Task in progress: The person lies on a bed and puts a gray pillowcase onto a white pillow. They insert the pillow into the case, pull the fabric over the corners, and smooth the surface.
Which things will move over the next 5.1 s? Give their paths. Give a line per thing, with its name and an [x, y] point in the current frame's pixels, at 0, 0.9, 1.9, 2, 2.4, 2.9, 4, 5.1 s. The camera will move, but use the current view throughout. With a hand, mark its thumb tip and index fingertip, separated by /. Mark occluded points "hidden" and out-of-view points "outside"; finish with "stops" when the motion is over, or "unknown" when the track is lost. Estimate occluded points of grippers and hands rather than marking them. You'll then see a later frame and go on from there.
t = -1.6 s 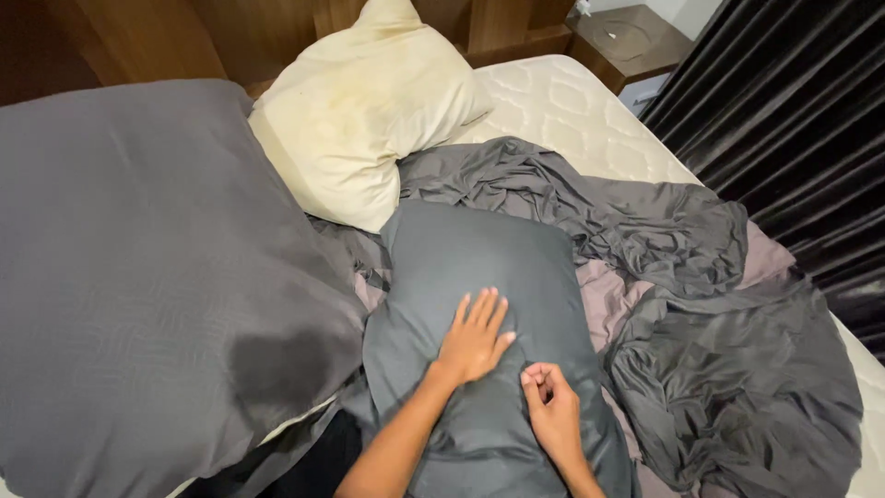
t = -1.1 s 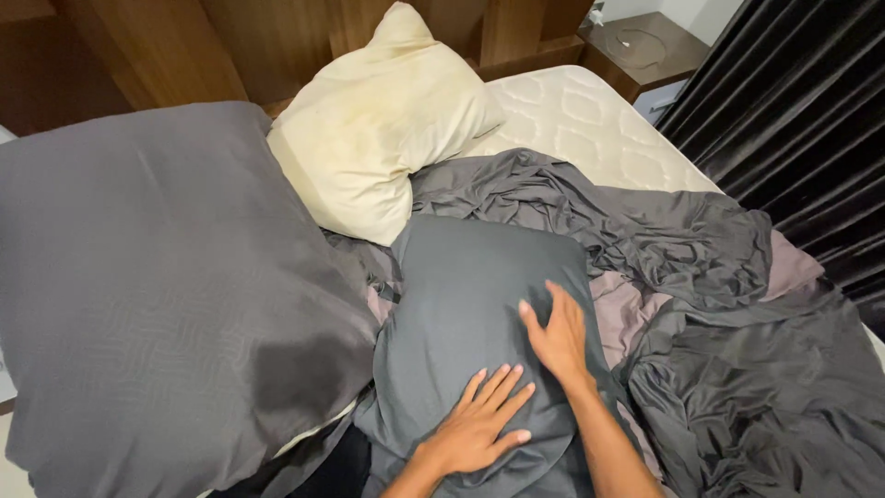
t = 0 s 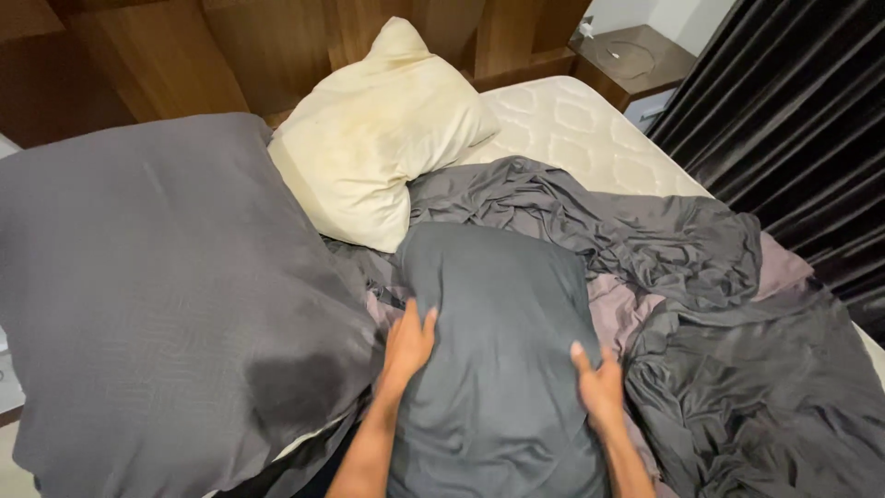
dark gray pillowcase: [495, 360] [485, 329] [503, 326] [504, 323] [504, 326] [509, 347] [501, 361] [500, 355]
cream-white pillow: hidden [476, 486] [518, 489] [520, 485] [527, 489] outside outside [377, 490]
left hand: [435, 317]/[414, 309] [455, 459]/[460, 427] [432, 412]/[431, 407] [432, 408]/[429, 407] [434, 407]/[433, 411] [538, 487]/[527, 492] [490, 472]/[485, 459] [500, 409]/[490, 367]
right hand: [574, 349]/[589, 346] [530, 426]/[541, 368] [627, 418]/[625, 404] [627, 416]/[620, 399] [656, 396]/[655, 378] outside/[568, 458] [597, 410]/[593, 397] [560, 422]/[567, 425]

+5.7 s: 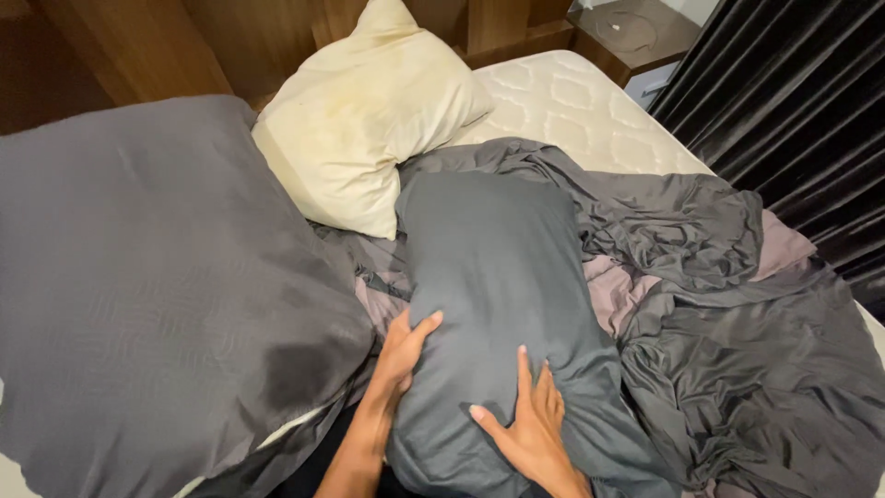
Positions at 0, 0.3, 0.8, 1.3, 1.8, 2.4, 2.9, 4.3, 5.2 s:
dark gray pillowcase: [501, 332] [492, 292] [487, 231] [485, 245] [490, 270] [503, 305] [496, 303] [510, 277] [504, 294]
cream-white pillow: [364, 398] [361, 355] [441, 367] [489, 385] [486, 418] [497, 479] [478, 466] [464, 379] [466, 417]
left hand: [440, 317]/[439, 306] [513, 246]/[490, 214] [615, 359]/[607, 350] [448, 350]/[443, 311] [444, 359]/[439, 366] [455, 411]/[438, 420] [442, 399]/[440, 390] [389, 307]/[391, 291] [348, 353]/[357, 328]
right hand: [480, 408]/[529, 347] [537, 357]/[560, 306] [619, 351]/[582, 332] [569, 347]/[584, 303] [575, 391]/[577, 379] [591, 466]/[589, 445] [518, 369]/[530, 339] [554, 387]/[527, 337] [522, 410]/[517, 380]

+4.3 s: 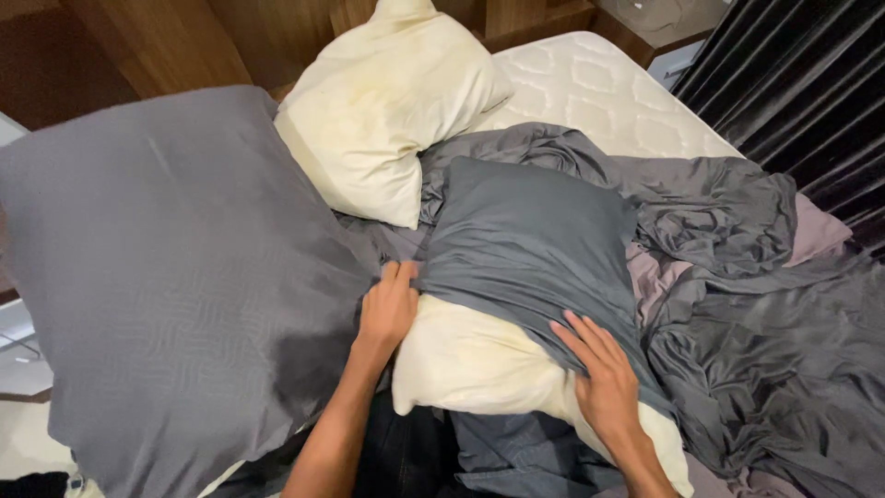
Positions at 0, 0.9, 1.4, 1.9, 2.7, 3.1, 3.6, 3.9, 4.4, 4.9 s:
dark gray pillowcase: [536, 263] [531, 281] [527, 288] [533, 300] [527, 286] [529, 271] [526, 248] [531, 231] [528, 257] [521, 286]
cream-white pillow: [491, 367] [492, 405] [486, 410] [515, 410] [536, 392] [490, 341] [471, 305] [497, 287] [495, 304] [459, 358]
left hand: [412, 292]/[414, 276] [373, 339]/[382, 315] [415, 419]/[402, 365] [487, 385]/[516, 345] [515, 428]/[516, 373] [506, 370]/[504, 353] [548, 364]/[514, 328] [478, 325]/[475, 310] [432, 306]/[443, 293] [393, 415]/[410, 378]
right hand: [582, 375]/[555, 325] [549, 398]/[544, 367] [533, 394]/[526, 360] [529, 421]/[534, 385] [568, 417]/[568, 406] [592, 321]/[593, 315] [582, 290]/[581, 285] [582, 375]/[583, 356] [675, 390]/[663, 399] [654, 334]/[655, 330]

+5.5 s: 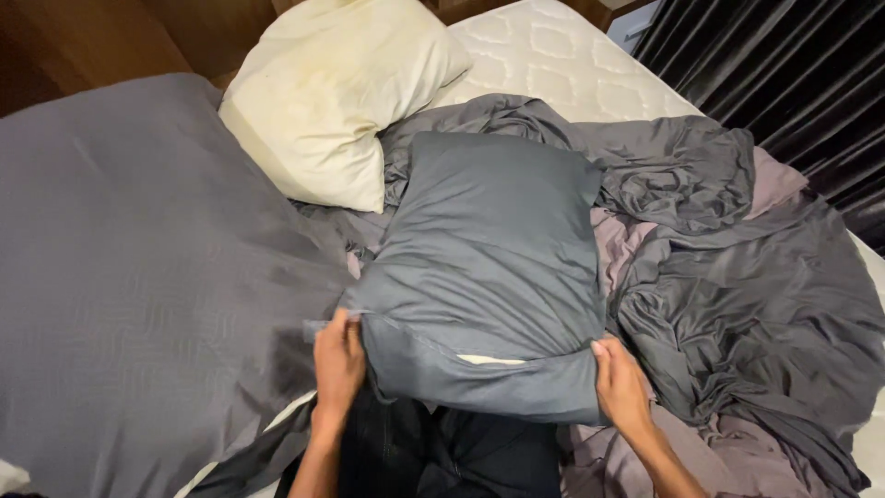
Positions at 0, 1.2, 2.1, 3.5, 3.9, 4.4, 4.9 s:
dark gray pillowcase: [484, 274] [489, 288] [479, 283] [473, 288] [472, 292] stops
cream-white pillow: [487, 360] hidden [455, 418] hidden hidden hidden hidden
left hand: [352, 318]/[351, 319] [347, 347]/[347, 333] [436, 391]/[435, 392] [476, 415]/[465, 410] [468, 376]/[459, 380] [474, 403]/[455, 397] [461, 390]/[447, 393]
right hand: [596, 346]/[596, 347] [626, 331]/[630, 335] [508, 417]/[514, 413] [507, 396]/[516, 394] [536, 410]/[550, 402] [580, 368]/[587, 372] [578, 406]/[579, 425]

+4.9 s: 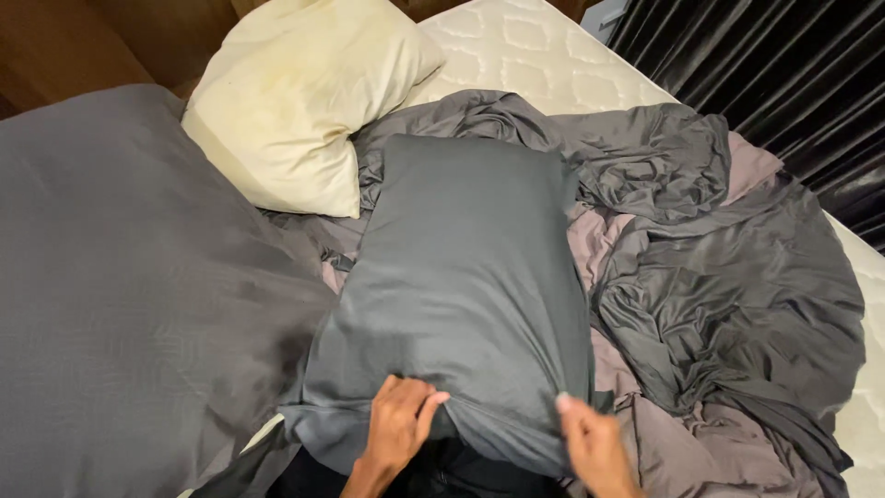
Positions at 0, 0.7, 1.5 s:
left hand: [447, 394]/[433, 398] [487, 439]/[488, 420] [461, 397]/[453, 375]
right hand: [566, 401]/[568, 419] [538, 449]/[554, 443] [531, 376]/[539, 366]

